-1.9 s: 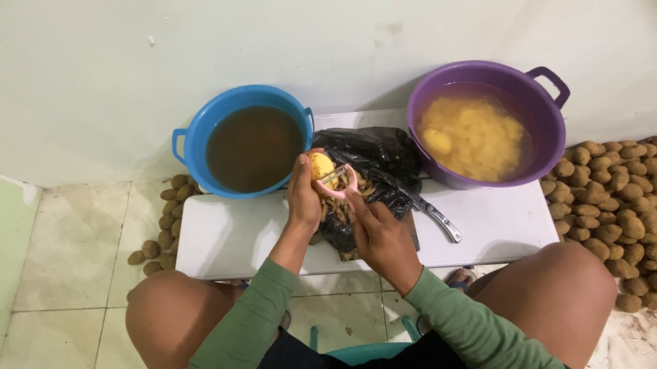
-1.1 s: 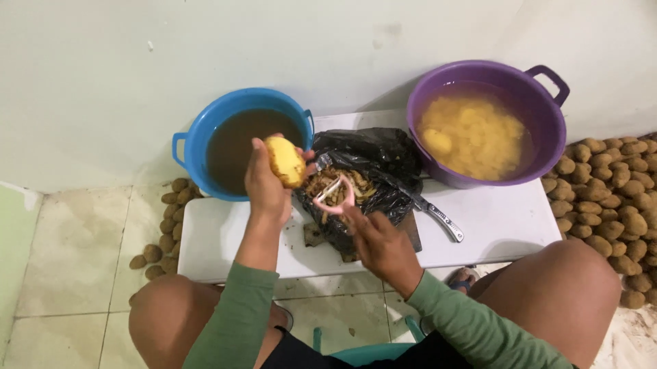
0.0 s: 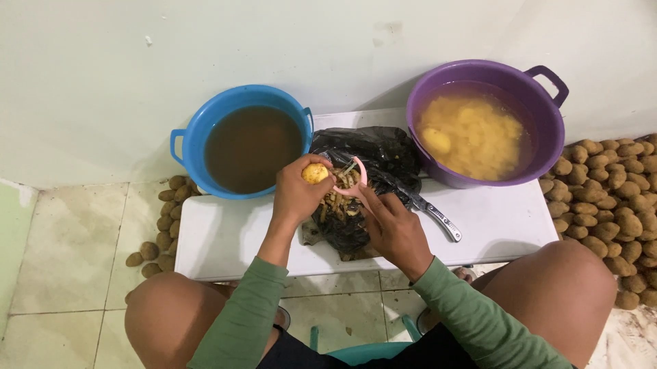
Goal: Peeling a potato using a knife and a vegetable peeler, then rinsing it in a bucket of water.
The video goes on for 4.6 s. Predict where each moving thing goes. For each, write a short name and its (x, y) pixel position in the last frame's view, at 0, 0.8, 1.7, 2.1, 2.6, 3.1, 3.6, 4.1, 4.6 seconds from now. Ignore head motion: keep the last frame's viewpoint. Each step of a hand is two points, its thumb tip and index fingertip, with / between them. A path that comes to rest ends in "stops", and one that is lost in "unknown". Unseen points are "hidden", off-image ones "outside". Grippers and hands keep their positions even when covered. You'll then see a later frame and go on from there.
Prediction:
peeled yellow potato: (315, 174) (308, 191) (305, 189) (311, 178) (332, 186) (320, 181) (315, 176) (330, 176) (331, 184)
pink vegetable peeler: (355, 184) (353, 193) (355, 198) (361, 185) (362, 185) (381, 173) (381, 173) (363, 180) (358, 184)
left hand: (331, 180)/(333, 167) (331, 185)/(332, 180) (328, 187)/(327, 185) (339, 186)/(331, 178) (348, 180)/(343, 175) (337, 175)/(330, 174) (334, 168)/(329, 168) (314, 156)/(330, 147) (320, 160)/(338, 166)
right hand: (368, 212)/(359, 188) (370, 215)/(364, 190) (372, 218)/(365, 193) (378, 207)/(371, 184) (375, 207)/(366, 187) (394, 195)/(386, 174) (392, 193)/(389, 172) (376, 199)/(372, 174) (375, 210)/(368, 182)

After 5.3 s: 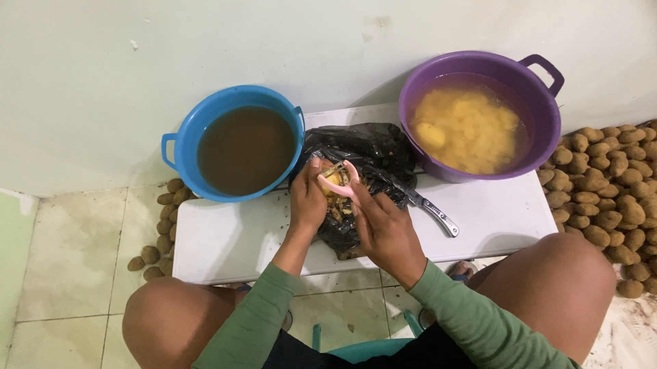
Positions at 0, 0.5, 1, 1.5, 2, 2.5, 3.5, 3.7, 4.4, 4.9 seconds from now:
peeled yellow potato: (330, 180) (330, 178) (322, 173) (322, 173) (310, 169) (309, 169) (296, 172) (265, 162) (301, 168) (315, 173)
pink vegetable peeler: (345, 187) (343, 187) (343, 187) (345, 187) (336, 193) (336, 193) (330, 197) (335, 200) (362, 171) (342, 175)
left hand: (311, 161)/(335, 168) (310, 163)/(333, 168) (299, 157)/(323, 157) (305, 160)/(325, 162) (287, 159)/(310, 160) (286, 160)/(310, 159) (267, 162)/(290, 160) (229, 148)/(254, 144) (281, 151)/(298, 151) (292, 155)/(315, 154)
right hand: (361, 209)/(354, 182) (354, 213)/(350, 184) (356, 213)/(352, 183) (356, 213)/(352, 181) (350, 219)/(345, 191) (347, 220)/(344, 192) (343, 225)/(337, 195) (346, 228)/(340, 204) (374, 190)/(373, 173) (356, 202)/(351, 177)

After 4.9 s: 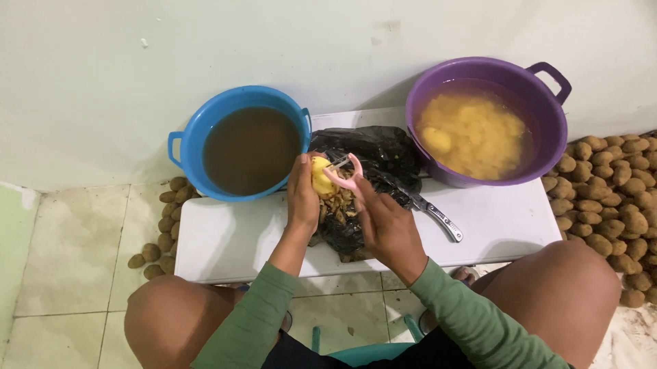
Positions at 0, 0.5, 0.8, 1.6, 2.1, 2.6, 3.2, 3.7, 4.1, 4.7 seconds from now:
peeled yellow potato: (321, 175) (324, 177) (320, 174) (286, 165) (306, 170) (315, 173) (314, 177) (319, 174) (317, 174) (306, 169)
pink vegetable peeler: (349, 178) (346, 183) (344, 187) (333, 203) (361, 174) (355, 178) (360, 173) (344, 186) stops
left hand: (299, 156)/(322, 157) (302, 159)/(328, 160) (294, 159)/(320, 159) (255, 152)/(274, 145) (284, 148)/(304, 148) (297, 150)/(311, 155) (296, 153)/(319, 160) (294, 158)/(316, 161) (291, 161)/(316, 160) (278, 153)/(305, 151)
right hand: (363, 205)/(358, 180) (358, 211)/(352, 182) (356, 215)/(349, 186) (346, 233)/(339, 205) (373, 202)/(368, 173) (383, 195)/(369, 180) (364, 200)/(368, 175) (357, 213)/(355, 181) (354, 219)/(352, 186) (360, 216)/(355, 185)

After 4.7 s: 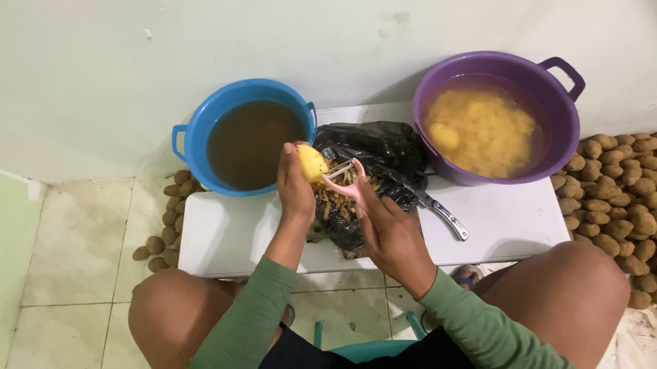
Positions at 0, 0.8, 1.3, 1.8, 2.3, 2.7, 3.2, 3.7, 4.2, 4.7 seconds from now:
peeled yellow potato: (311, 164) (311, 161) (319, 161) (322, 164) (320, 166) (318, 169) (317, 170) (318, 172) (312, 169) (292, 166)
pink vegetable peeler: (351, 184) (351, 192) (343, 184) (344, 187) (342, 189) (340, 191) (340, 192) (340, 196) (337, 199) (332, 212)
left hand: (283, 148)/(310, 146) (283, 145)/(307, 142) (297, 146)/(311, 136) (302, 149)/(313, 145) (294, 149)/(304, 146) (292, 152)/(304, 145) (291, 155)/(301, 149) (296, 152)/(310, 150) (291, 152)/(307, 149) (262, 153)/(278, 147)
right hand: (365, 213)/(361, 181) (365, 218)/(362, 192) (356, 212)/(352, 180) (359, 216)/(353, 183) (358, 220)/(352, 187) (353, 223)/(349, 190) (353, 224)/(351, 192) (350, 228)/(350, 193) (350, 230)/(348, 196) (341, 242)/(346, 207)

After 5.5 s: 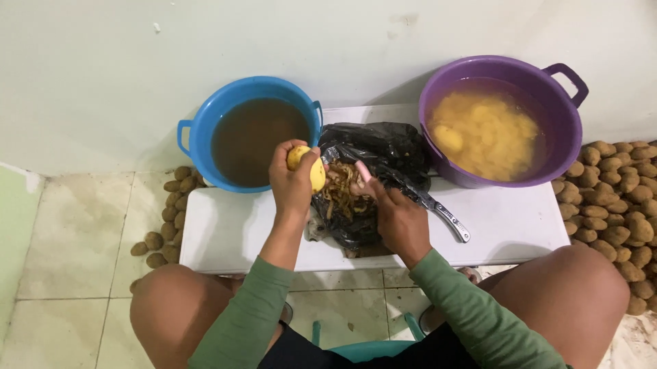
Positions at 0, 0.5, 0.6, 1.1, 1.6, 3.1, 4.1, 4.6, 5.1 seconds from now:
peeled yellow potato: (307, 167) (328, 177) (331, 178) (334, 181) (333, 179) (333, 181) (325, 173) (336, 172) (341, 183)
pink vegetable peeler: (364, 175) (365, 181) (366, 182) (366, 182) (362, 183) (365, 184) (376, 177) (367, 171) (353, 187)
left hand: (318, 148)/(306, 145) (346, 175)/(343, 170) (351, 178)/(343, 173) (346, 179)/(341, 176) (345, 176)/(342, 173) (346, 177)/(344, 175) (342, 165)/(334, 165) (324, 155)/(331, 141) (330, 160)/(349, 170)
right hand: (382, 201)/(375, 182) (377, 201)/(375, 180) (376, 202)/(374, 181) (377, 205)/(374, 182) (375, 204)/(371, 185) (375, 208)/(374, 186) (381, 199)/(388, 180) (384, 193)/(381, 173) (359, 217)/(358, 187)

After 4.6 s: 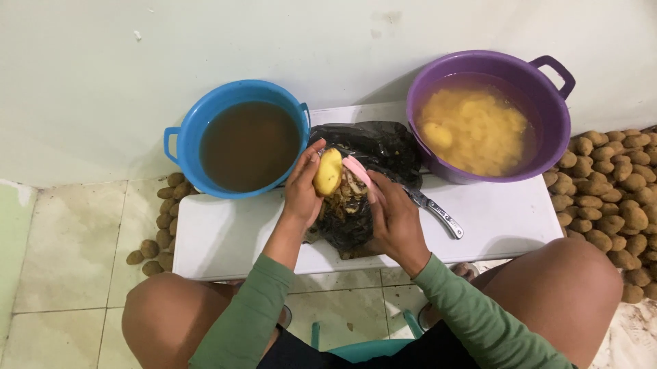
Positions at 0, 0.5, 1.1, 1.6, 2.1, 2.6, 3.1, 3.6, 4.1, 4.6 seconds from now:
peeled yellow potato: (327, 172) (333, 183) (330, 182) (330, 179) (329, 178) (320, 171) (312, 170) (309, 168) (300, 163) (322, 170)
pink vegetable peeler: (356, 170) (344, 187) (343, 187) (340, 187) (338, 186) (335, 190) (332, 195) (332, 198) (347, 185) (348, 178)
left hand: (314, 156)/(321, 141) (321, 160)/(341, 170) (321, 159)/(339, 170) (315, 156)/(335, 169) (313, 156)/(334, 168) (305, 150)/(324, 160) (291, 143)/(316, 156) (282, 141)/(314, 158) (275, 136)/(302, 148) (301, 146)/(319, 154)
right hand: (374, 192)/(371, 171) (351, 217)/(348, 187) (352, 217)/(347, 186) (349, 219)/(346, 188) (348, 221)/(345, 189) (348, 225)/(343, 194) (344, 228)/(339, 198) (343, 230)/(339, 201) (359, 214)/(356, 188) (360, 207)/(355, 178)

